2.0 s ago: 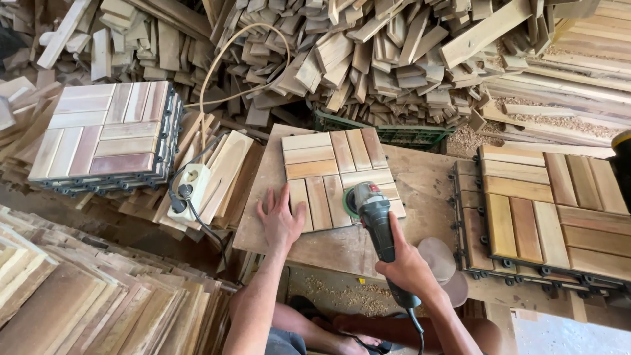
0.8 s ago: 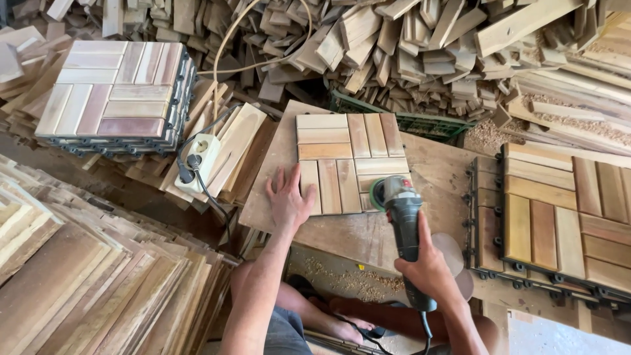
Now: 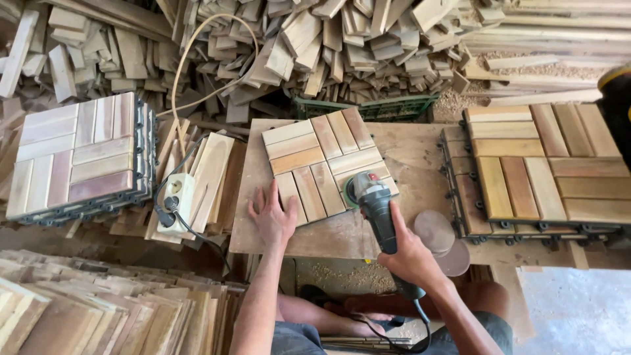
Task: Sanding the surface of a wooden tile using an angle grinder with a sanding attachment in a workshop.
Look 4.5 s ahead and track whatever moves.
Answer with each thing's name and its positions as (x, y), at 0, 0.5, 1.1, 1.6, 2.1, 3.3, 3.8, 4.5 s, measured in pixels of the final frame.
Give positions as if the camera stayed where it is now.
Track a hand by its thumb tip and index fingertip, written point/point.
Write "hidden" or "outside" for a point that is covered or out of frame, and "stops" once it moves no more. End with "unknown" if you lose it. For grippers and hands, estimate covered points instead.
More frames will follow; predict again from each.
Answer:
angle grinder with green sanding pad: (380, 217) (394, 216) (414, 212) (373, 215) (397, 202) (375, 191) (388, 178) (352, 180)
left hand: (295, 200)/(276, 181) (293, 198)/(275, 181) (304, 211)/(277, 191) (322, 225)/(278, 191) stops
right hand: (375, 259)/(388, 202) (398, 254)/(406, 197) (406, 252)/(426, 199) (373, 259)/(381, 200) (388, 239)/(406, 186) (370, 225)/(384, 175) (380, 212)/(400, 163) (349, 216)/(363, 163)

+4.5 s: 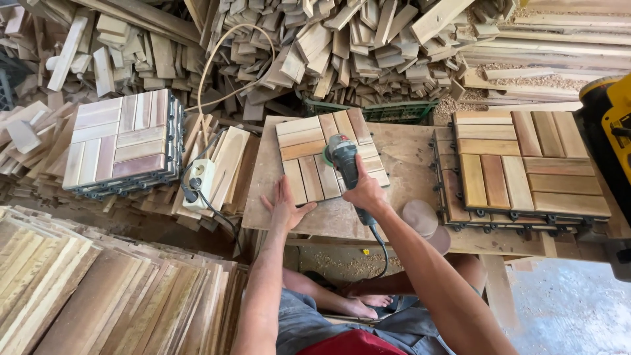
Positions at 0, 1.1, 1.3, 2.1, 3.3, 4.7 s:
left hand: (318, 205)/(284, 176) (317, 206)/(285, 177) (318, 207)/(286, 177) (319, 206)/(287, 177) (314, 190)/(284, 169) (314, 192)/(285, 169)
right hand: (344, 197)/(358, 154) (343, 195)/(356, 152) (350, 192)/(365, 150) (348, 194)/(364, 154) (342, 191)/(354, 150) (346, 202)/(359, 168)

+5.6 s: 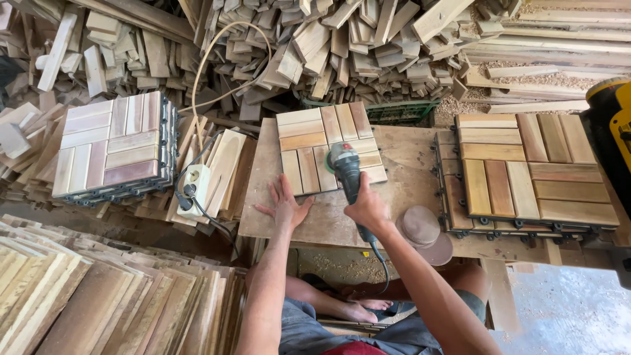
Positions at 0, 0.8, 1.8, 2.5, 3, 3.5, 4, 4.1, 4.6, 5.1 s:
angle grinder with green sanding pad: (349, 175) (384, 173) (386, 178) (363, 185) (390, 182) (355, 186) (394, 182) (393, 183) (354, 192) (390, 184)
right hand: (347, 210)/(361, 175) (376, 205)/(395, 173) (377, 210)/(396, 178) (358, 218)/(374, 183) (381, 212)/(401, 182) (353, 219)/(369, 183) (383, 214)/(406, 183) (382, 215)/(404, 184) (353, 225)/(368, 189) (381, 216)/(401, 183)

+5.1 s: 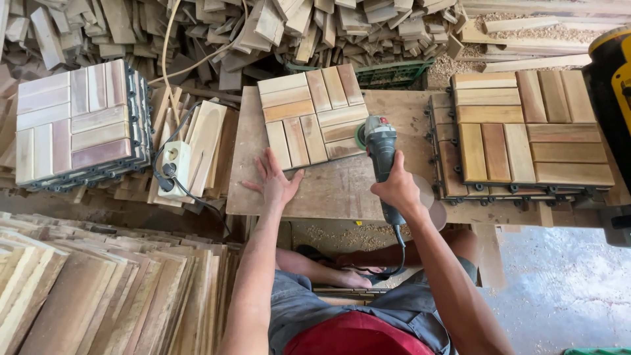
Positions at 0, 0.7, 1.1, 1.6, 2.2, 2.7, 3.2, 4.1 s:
angle grinder with green sanding pad: (383, 155) (353, 164) (386, 156) (349, 164) (379, 153) (348, 160) (367, 158) (349, 160)
right hand: (374, 189)/(394, 153) (349, 198)/(366, 159) (376, 190)/(397, 157) (347, 198)/(363, 158) (372, 189)/(391, 153) (346, 197)/(362, 157) (361, 192)/(378, 154) (347, 197)/(362, 157)

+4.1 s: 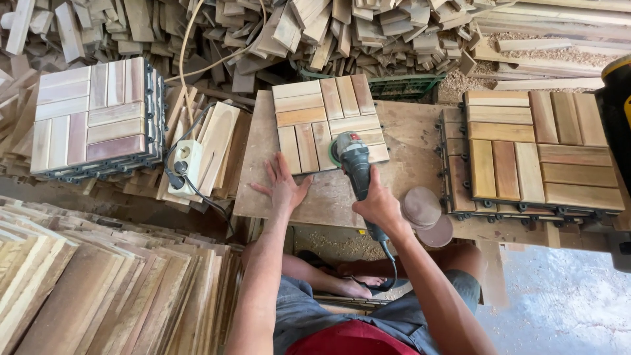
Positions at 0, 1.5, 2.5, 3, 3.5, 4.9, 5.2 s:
angle grinder with green sanding pad: (358, 170) (363, 170) (363, 168) (357, 164) (361, 164) (396, 162) (398, 164)
right hand: (354, 206)/(370, 168) (357, 202)/(375, 165) (359, 202)/(375, 164) (353, 199)/(368, 161) (357, 199)/(374, 161) (385, 196)/(406, 161) (386, 197)/(410, 162)

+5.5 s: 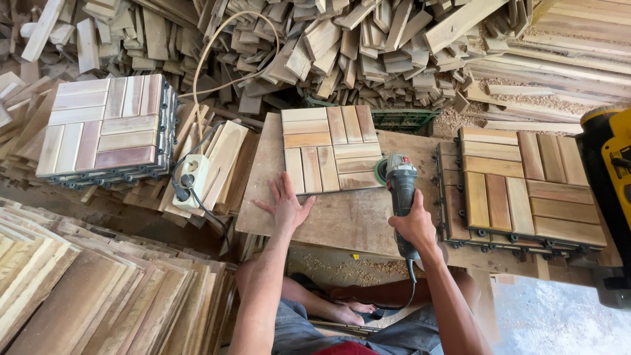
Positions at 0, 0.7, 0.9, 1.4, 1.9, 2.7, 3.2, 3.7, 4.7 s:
angle grinder with green sanding pad: (402, 192) (373, 202) (364, 200) (369, 199) (389, 197) (364, 195) (365, 196) (374, 193) (371, 193)
right hand: (389, 223)/(413, 191) (363, 236)/(384, 201) (356, 235)/(375, 199) (363, 232)/(381, 196) (378, 230)/(401, 196) (359, 228)/(376, 191) (361, 227)/(379, 191) (367, 225)/(386, 190) (366, 225)/(384, 190)

